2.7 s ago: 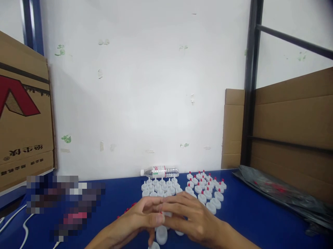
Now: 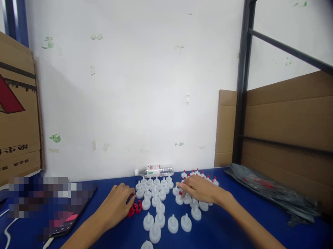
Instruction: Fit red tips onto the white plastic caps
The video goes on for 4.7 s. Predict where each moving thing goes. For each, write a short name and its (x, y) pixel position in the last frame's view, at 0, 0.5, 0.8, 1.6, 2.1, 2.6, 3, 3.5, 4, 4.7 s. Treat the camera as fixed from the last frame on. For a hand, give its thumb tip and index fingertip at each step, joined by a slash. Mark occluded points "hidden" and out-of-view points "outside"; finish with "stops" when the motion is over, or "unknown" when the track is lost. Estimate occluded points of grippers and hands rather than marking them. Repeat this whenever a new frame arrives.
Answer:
white plastic cap: (187, 199) (187, 208) stops
white plastic cap: hidden hidden hidden hidden hidden (162, 200) (162, 202) (156, 218) (172, 182) (175, 192)
small red tip: hidden hidden hidden hidden hidden hidden (157, 198) (156, 218) (172, 174) hidden
left hand: (134, 194)/(135, 200) (139, 195)/(141, 203) (140, 197)/(140, 208) (138, 198)/(138, 206) (140, 195)/(142, 200) (156, 196)/(160, 197) (161, 199)/(160, 200) (161, 228)/(164, 231) (131, 234)/(125, 223) (132, 236)/(132, 235)
right hand: (179, 183)/(182, 199) (177, 184)/(181, 200) (177, 177)/(178, 188) (175, 180)/(177, 193) (170, 193)/(169, 192) (163, 210)/(157, 207) (164, 208)/(159, 211) (162, 228)/(155, 228) (175, 182)/(170, 183) (176, 184)/(178, 190)

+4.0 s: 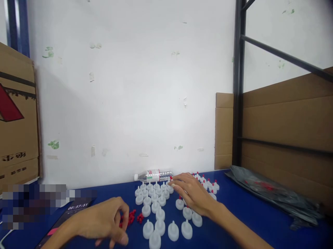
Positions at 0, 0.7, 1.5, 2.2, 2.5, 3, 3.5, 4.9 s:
white plastic cap: (171, 187) (173, 196) stops
white plastic cap: (187, 230) (187, 230) (172, 198) (161, 212) (161, 211) (162, 211) (160, 208) (158, 210)
small red tip: (171, 179) hidden hidden (173, 190) stops
small red tip: hidden hidden (150, 202) (152, 207) (152, 210) (154, 211) (157, 211) (164, 214)
left hand: (130, 243)/(124, 232) (132, 245)/(131, 245) (151, 204)/(150, 211) (147, 212)/(152, 209) (150, 211)/(149, 215) (152, 211)/(157, 210) (158, 212)/(158, 192) (152, 199)/(157, 190)
right hand: (175, 187)/(169, 188) (175, 189)/(178, 195) (173, 207)/(172, 195) (163, 224)/(156, 208) (163, 222)/(156, 206) (164, 220)/(156, 204) (166, 211)/(155, 200) (166, 215)/(160, 212)

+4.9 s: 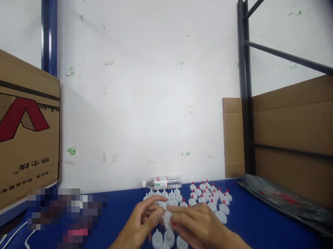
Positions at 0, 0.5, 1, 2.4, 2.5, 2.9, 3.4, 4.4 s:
white plastic cap: (167, 219) (186, 222) (184, 225) stops
white plastic cap: (206, 235) (206, 235) (206, 235) (198, 237) (197, 236) (183, 206) (171, 234) (168, 232)
small red tip: (173, 225) (185, 213) (184, 217) stops
small red tip: hidden hidden hidden (150, 226) (149, 225) (152, 221) (162, 231) hidden
left hand: (161, 208)/(165, 198) (141, 214)/(145, 215) (147, 232)/(151, 229) (142, 228)/(142, 236) (145, 222)/(145, 230) (153, 222)/(157, 223) (161, 230)/(167, 229) (163, 233)/(162, 248)
right hand: (175, 225)/(169, 222) (185, 216)/(186, 217) (188, 202)/(187, 208) outside/(195, 233) outside/(196, 232) (185, 214)/(180, 202) outside/(167, 233) (173, 241)/(165, 234)

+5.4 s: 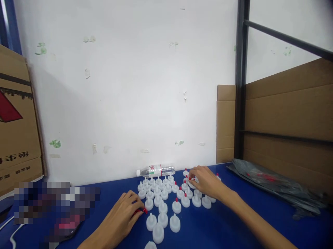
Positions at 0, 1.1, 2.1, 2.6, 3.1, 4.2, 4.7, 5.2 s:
white plastic cap: (185, 186) (183, 185) (170, 196) (167, 201) (163, 216) (158, 226) (155, 231) (163, 212)
small red tip: hidden hidden hidden hidden (156, 213) (161, 233) (164, 225) (166, 219)
left hand: (142, 210)/(145, 213) (140, 204)/(145, 205) (143, 210)/(155, 208) (151, 211)/(155, 211) (152, 215)/(158, 215) unknown
right hand: (190, 180)/(190, 180) (185, 181)/(185, 182) (174, 202)/(165, 202) (170, 210)/(162, 200) (164, 227)/(155, 212) (162, 229)/(157, 230) (159, 231)/(158, 233) (167, 213)/(164, 213)

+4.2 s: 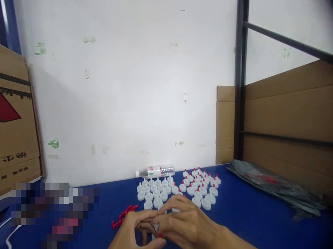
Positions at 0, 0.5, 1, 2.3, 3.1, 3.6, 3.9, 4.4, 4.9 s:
white plastic cap: (157, 228) (154, 234) (163, 214) (225, 188) stops
small red tip: (160, 235) (163, 228) (165, 222) hidden hidden hidden hidden hidden hidden
right hand: (161, 231)/(156, 233) (159, 234)/(157, 236) (167, 215)/(164, 215) (215, 170)/(223, 186) (211, 171)/(217, 184) (204, 179)/(204, 187) (203, 184)/(210, 195) (207, 176)/(212, 183) (202, 178)/(203, 180)

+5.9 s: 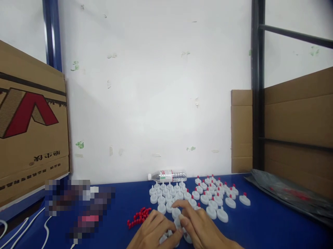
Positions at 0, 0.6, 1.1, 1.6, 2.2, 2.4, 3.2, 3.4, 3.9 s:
white plastic cap: (178, 223) (178, 225) (179, 237) (192, 207) (202, 183) (201, 189) (200, 197) (199, 198) hidden
right hand: (179, 219)/(171, 212) (178, 222)/(170, 218) (182, 237)/(175, 237) (184, 241)/(175, 233) (198, 174)/(199, 180) (196, 179)/(198, 183) (196, 192)/(197, 196) (196, 194)/(197, 198) (212, 200)/(215, 202)

